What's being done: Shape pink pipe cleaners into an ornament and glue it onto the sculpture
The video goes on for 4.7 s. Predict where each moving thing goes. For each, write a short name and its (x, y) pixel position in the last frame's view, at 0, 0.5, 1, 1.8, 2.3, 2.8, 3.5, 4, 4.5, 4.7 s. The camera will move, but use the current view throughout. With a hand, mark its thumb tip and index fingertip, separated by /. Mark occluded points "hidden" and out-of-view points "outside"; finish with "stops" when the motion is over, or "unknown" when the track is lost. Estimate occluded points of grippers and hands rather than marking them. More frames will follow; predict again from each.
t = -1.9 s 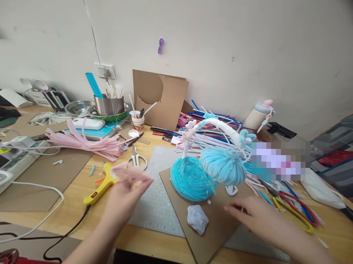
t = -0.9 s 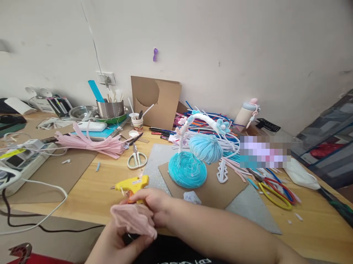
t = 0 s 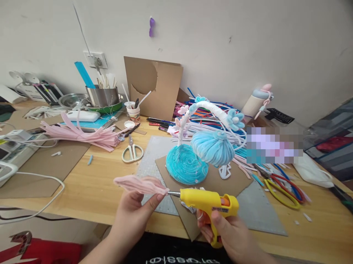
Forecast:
pink pipe cleaner leaf ornament: (140, 185) (138, 186) (137, 185) (136, 183) (73, 161) (93, 150) (165, 142) (167, 142) (170, 142) (170, 141)
yellow hot glue gun: (211, 205) (209, 205) (209, 204) (206, 202) (153, 184) (116, 168) stops
left hand: (163, 192)/(165, 194) (161, 193)/(163, 195) (160, 192)/(162, 193) (158, 190)/(160, 191) (110, 172)/(106, 169) (124, 153)/(122, 155) (173, 146)/(173, 146) stops
right hand: (212, 210)/(198, 220) (207, 210)/(201, 225) (207, 210)/(204, 228) (202, 206)/(197, 217) (152, 198)/(148, 185) (139, 174)/(129, 182) (209, 188)/(207, 196) (201, 163)/(198, 160) stops

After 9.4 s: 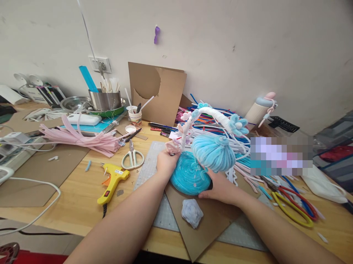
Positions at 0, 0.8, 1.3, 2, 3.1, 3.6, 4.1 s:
pink pipe cleaner leaf ornament: (173, 148) (173, 149) (174, 149) (174, 148) (174, 146) (179, 141) (182, 139)
left hand: (180, 153)/(178, 153) (180, 153)/(179, 152) (180, 153)/(180, 153) (180, 153)/(179, 153) (167, 145)/(167, 140) (180, 138)/(177, 141) (179, 136)/(179, 141)

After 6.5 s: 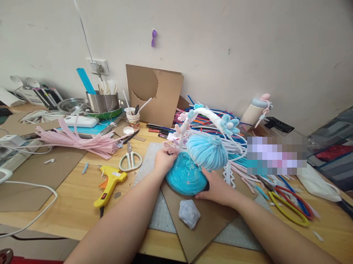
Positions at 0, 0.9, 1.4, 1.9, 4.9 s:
right hand: (196, 197)/(196, 168) (194, 188)/(195, 167) (194, 187)/(196, 167) (194, 187)/(195, 165) (197, 184)/(195, 161)

